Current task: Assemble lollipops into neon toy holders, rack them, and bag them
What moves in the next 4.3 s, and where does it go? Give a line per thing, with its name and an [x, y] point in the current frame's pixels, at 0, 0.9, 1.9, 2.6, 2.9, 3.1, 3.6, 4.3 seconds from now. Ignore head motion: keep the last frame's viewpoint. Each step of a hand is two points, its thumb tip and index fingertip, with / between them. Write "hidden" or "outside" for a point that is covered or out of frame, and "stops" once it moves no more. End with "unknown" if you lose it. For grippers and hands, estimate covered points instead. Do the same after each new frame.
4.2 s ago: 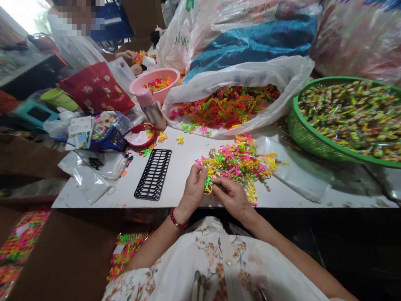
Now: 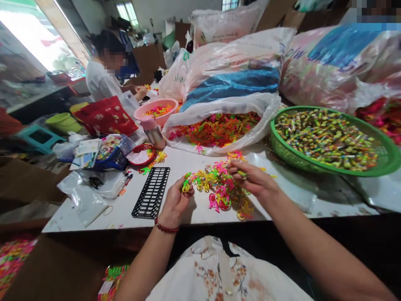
green toy holder: [187, 183] [191, 188] [193, 191] hidden hidden hidden hidden hidden
red-orange toy holder: hidden hidden hidden hidden hidden [193, 146] [192, 178] hidden
left hand: [186, 176]/[188, 176] [187, 181]/[187, 187] [192, 181]/[192, 187] [201, 146]/[199, 149] [207, 146]/[202, 145] [201, 145]/[195, 146] [193, 167]/[190, 173] unknown
right hand: [230, 160]/[235, 162] [194, 187]/[194, 189] [198, 189]/[198, 196] [234, 179]/[230, 177] [231, 185]/[225, 188] [230, 182]/[224, 184] [206, 184]/[209, 183] [210, 188]/[206, 190]

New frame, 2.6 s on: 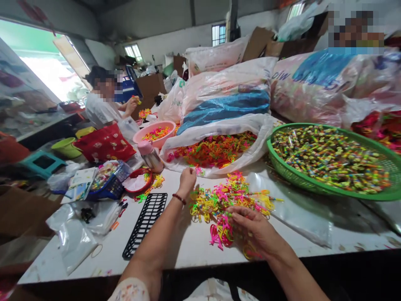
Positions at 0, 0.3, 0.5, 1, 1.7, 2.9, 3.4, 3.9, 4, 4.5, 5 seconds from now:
red-orange toy holder: hidden hidden [189, 171] [187, 212] hidden [203, 219] hidden hidden hidden hidden hidden
orange and green toy holder: hidden hidden hidden hidden hidden hidden hidden [177, 168] [173, 174] [187, 216] [187, 227]
left hand: [197, 171]/[195, 174] [204, 170]/[198, 169] [197, 170]/[191, 171] [187, 201]/[185, 206] unknown
right hand: [233, 215]/[229, 210] [229, 222]/[224, 224] [228, 218]/[222, 219] [201, 221]/[206, 218] [206, 225]/[203, 226] [203, 230]/[206, 244] [231, 213]/[224, 211] [225, 218]/[226, 226] [217, 219]/[217, 226] [192, 221]/[193, 222] [203, 221]/[200, 225]

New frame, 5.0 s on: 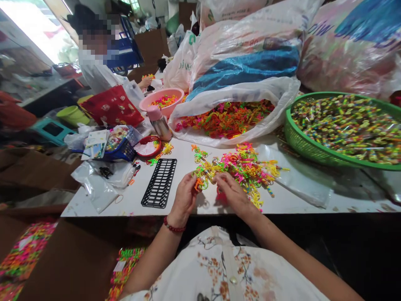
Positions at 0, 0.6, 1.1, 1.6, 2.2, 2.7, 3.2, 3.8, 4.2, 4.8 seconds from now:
black plastic rack: [159, 182] [159, 182] [159, 182] [159, 182] [159, 182] [159, 182] [155, 181] [188, 179] [181, 188] [176, 186]
pile of neon lollipop toys: [244, 170] [244, 170] [244, 170] [244, 170] [244, 170] [238, 157] [235, 154] stops
orange and green toy holder: [199, 184] [204, 186] [205, 187] [206, 190] [241, 198] hidden hidden [198, 182] [189, 190] [171, 194]
left hand: [199, 176]/[197, 177] [203, 173]/[202, 175] [201, 174]/[202, 176] [204, 174]/[204, 180] [218, 198]/[208, 179] [229, 174]/[227, 155] [175, 186]/[169, 177] [199, 195]/[191, 180] [186, 206]/[170, 191] [175, 206]/[161, 190]
right hand: [216, 178]/[212, 183] [213, 182]/[215, 181] [214, 185]/[214, 184] [214, 189]/[212, 188] [249, 206]/[243, 189] [239, 179]/[234, 171] [231, 181]/[229, 177] [200, 190]/[199, 188] [183, 199]/[186, 196] [170, 200]/[167, 197]

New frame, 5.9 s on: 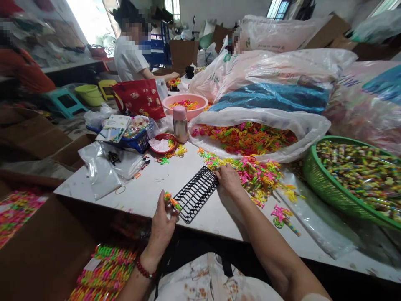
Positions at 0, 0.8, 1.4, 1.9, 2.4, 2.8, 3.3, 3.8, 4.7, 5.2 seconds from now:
orange and green toy holder: [172, 202] [166, 195] [167, 194] [170, 191] hidden hidden hidden hidden hidden hidden
green and yellow lollipop toy: hidden [190, 178] [173, 190] [175, 190] stops
pink and yellow lollipop toy: hidden hidden hidden hidden hidden [209, 170] [206, 171] [191, 170] [179, 185] [180, 190]
left hand: [176, 209]/[163, 190] [170, 203]/[157, 185] [174, 204]/[160, 183] [172, 196]/[166, 177] [176, 197]/[180, 181] [175, 197]/[182, 183] [175, 196]/[182, 181] [173, 195]/[176, 177] [174, 195]/[176, 176] [181, 195]/[185, 181]
right hand: [216, 171]/[220, 172] [183, 184]/[184, 183] [175, 197]/[171, 195] [176, 197]/[171, 197] [216, 165]/[215, 166] [215, 166]/[214, 165] [211, 172]/[210, 174] [191, 181]/[192, 178] [180, 193]/[175, 189] [204, 164]/[203, 164]

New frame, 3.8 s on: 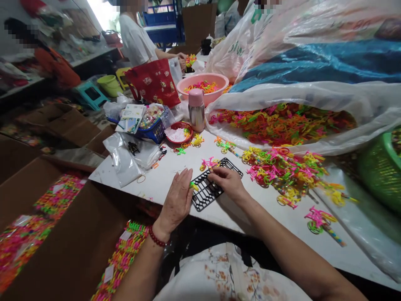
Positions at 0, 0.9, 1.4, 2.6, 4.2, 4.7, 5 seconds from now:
pink and yellow lollipop toy: [209, 165] [196, 179] [197, 184] stops
green lollipop toy: [224, 145] [224, 145] [224, 145] hidden [201, 182] stops
left hand: [191, 190]/[194, 173] [191, 190]/[194, 171] [198, 191]/[203, 176] [199, 183]/[201, 177] unknown
right hand: [209, 175]/[210, 172] [197, 186]/[192, 182] [224, 157]/[222, 155] unknown

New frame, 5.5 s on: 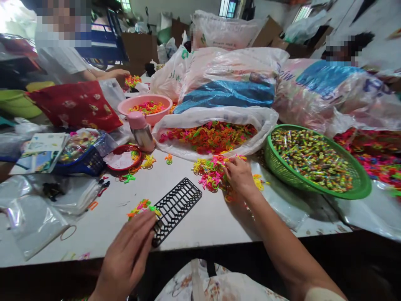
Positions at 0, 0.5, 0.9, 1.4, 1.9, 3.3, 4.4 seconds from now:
pink and green lollipop toy: hidden hidden [152, 203] [150, 207] hidden [150, 211] [150, 211]
pink lollipop toy: hidden hidden hidden hidden hidden [163, 200] [155, 203]
left hand: [151, 236]/[161, 219] [149, 220]/[156, 203] [147, 220]/[153, 204] [148, 219]/[152, 202] [159, 215]/[163, 198] [151, 215]/[157, 198] [145, 217]/[145, 197]
right hand: [225, 168]/[226, 170] [214, 167]/[211, 166] [159, 203]/[159, 204] [161, 209]/[155, 211] [184, 201]/[180, 198] [161, 207]/[159, 206] [166, 196]/[167, 198]

